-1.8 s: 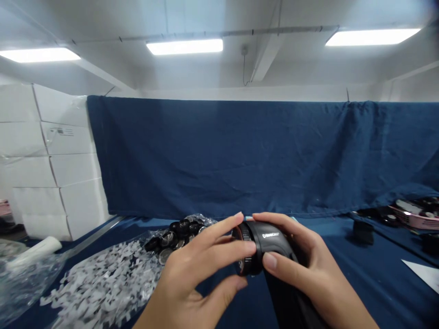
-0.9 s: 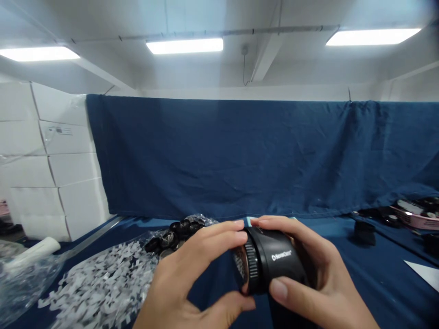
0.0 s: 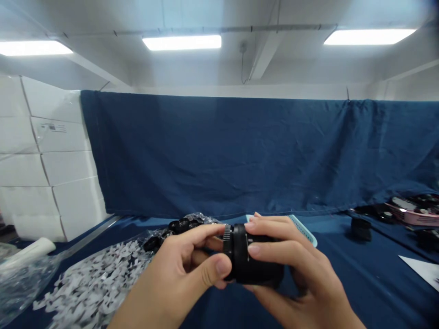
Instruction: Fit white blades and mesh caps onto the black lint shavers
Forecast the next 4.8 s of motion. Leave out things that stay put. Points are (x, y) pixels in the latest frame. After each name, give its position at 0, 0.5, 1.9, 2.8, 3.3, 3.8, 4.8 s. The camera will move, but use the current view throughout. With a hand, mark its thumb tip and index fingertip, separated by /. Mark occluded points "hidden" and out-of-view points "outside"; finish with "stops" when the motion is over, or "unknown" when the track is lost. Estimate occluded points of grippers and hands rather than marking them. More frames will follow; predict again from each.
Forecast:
black lint shaver: (261, 261) (257, 263) (266, 258) (272, 264) (260, 261) (248, 260) (258, 266)
metal mesh cap with black rim: (228, 252) (226, 253) (234, 247) (239, 256) (230, 247) (221, 249) (230, 247)
left hand: (229, 260)/(233, 227) (228, 271)/(229, 223) (236, 269)/(233, 224) (233, 277)/(244, 244) (235, 267)/(231, 220) (226, 255)/(230, 223) (232, 259)/(237, 224)
right hand: (252, 276)/(251, 257) (248, 278)/(244, 258) (252, 276)/(254, 236) (254, 271)/(249, 229) (247, 277)/(246, 236) (246, 274)/(236, 263) (244, 273)/(244, 230)

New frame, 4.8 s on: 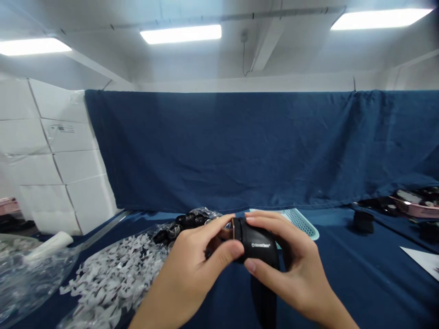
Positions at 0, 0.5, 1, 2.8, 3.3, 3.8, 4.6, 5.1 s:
black lint shaver: (262, 254) (265, 255) (262, 254) (241, 301) (232, 304) (240, 281) (250, 327) (272, 328)
metal mesh cap with black rim: (236, 238) (238, 240) (238, 237) (217, 279) (214, 279) (227, 259) (242, 281) (262, 290)
left hand: (238, 248)/(242, 217) (249, 267)/(238, 209) (244, 241)/(241, 214) (243, 328)/(245, 263) (233, 328)/(250, 275) (245, 313)/(249, 241) outside/(277, 287) outside/(261, 263)
right hand: (249, 261)/(249, 223) (250, 262)/(248, 226) (252, 268)/(249, 234) unknown

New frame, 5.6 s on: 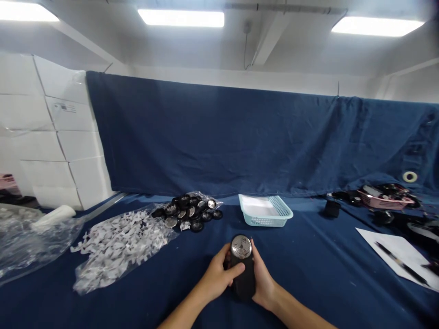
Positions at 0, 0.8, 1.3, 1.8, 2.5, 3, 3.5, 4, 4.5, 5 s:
black lint shaver: (244, 269) (236, 251) (233, 253) (236, 256) (237, 258) (237, 257) (237, 256) stops
metal mesh cap with black rim: (241, 247) (230, 234) (225, 237) (229, 238) (231, 240) (232, 240) (232, 238) (226, 236) stops
left hand: (245, 266)/(241, 250) (246, 275)/(240, 247) (242, 278)/(238, 255) (245, 281)/(240, 254) (245, 282)/(242, 259) (245, 281)/(246, 262) (245, 278)/(246, 260) (241, 268)/(239, 253) stops
right hand: (248, 241)/(229, 255) (247, 246)/(233, 245) (239, 261)/(232, 249) (245, 255)/(235, 249) (247, 260)/(239, 251) (248, 260)/(240, 250) (247, 261)/(239, 251) (241, 257)/(234, 247) stops

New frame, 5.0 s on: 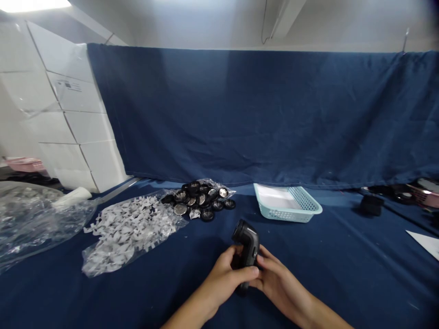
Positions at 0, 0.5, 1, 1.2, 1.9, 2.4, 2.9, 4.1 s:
black lint shaver: (249, 252) (248, 254) (243, 255) (247, 252) (246, 263) (248, 261) (251, 263) (231, 247)
metal mesh cap with black rim: (238, 230) (237, 232) (235, 237) (246, 225) (244, 236) (249, 232) (254, 236) (228, 227)
left hand: (257, 272)/(254, 254) (258, 271)/(255, 253) (263, 275)/(241, 245) (254, 261)/(240, 236) (243, 256)/(235, 243) (244, 253)/(237, 244) (248, 255)/(243, 249) (223, 234)/(237, 242)
right hand: (256, 256)/(247, 245) (256, 256)/(246, 245) (255, 257)/(240, 253) (261, 248)/(243, 252) (256, 256)/(247, 255) (253, 254)/(244, 256) (254, 257)/(244, 253) (263, 195)/(268, 194)

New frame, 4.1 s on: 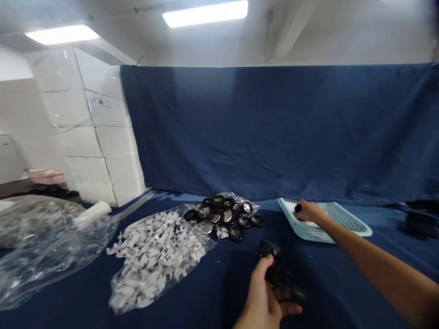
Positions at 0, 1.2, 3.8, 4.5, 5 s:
black lint shaver: (279, 273) (224, 287) (241, 284) (248, 285) (249, 290)
metal mesh cap with black rim: (270, 248) (225, 246) (242, 251) (250, 249) (251, 255)
black lint shaver: (299, 208) (289, 305) (289, 297) (290, 296) (290, 294)
left hand: (266, 257)/(283, 267) (230, 271)/(236, 260) (230, 259)/(251, 276) (240, 287)/(237, 252) (234, 295)/(246, 263)
right hand: (295, 209)/(299, 207) outside/(294, 282) (303, 324)/(290, 287) stops

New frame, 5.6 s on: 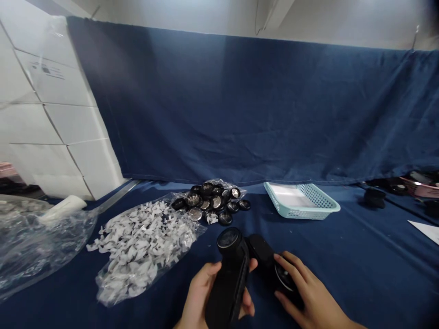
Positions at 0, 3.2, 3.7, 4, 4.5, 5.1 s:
black lint shaver: (274, 270) (271, 263) (274, 266) (275, 261) (288, 265) (298, 245)
white plastic blade: hidden (152, 230) (199, 217) (224, 210) (267, 238) (259, 234)
left hand: (224, 263)/(251, 266) (157, 223)/(162, 218) (218, 220)/(218, 213) (227, 215)/(227, 208) (270, 232)/(269, 233) (258, 233)/(257, 228)
right hand: (284, 290)/(275, 257) (279, 289)/(266, 249) (288, 292)/(269, 250) (288, 290)/(277, 241) (294, 284)/(285, 254) (302, 257)/(297, 235)

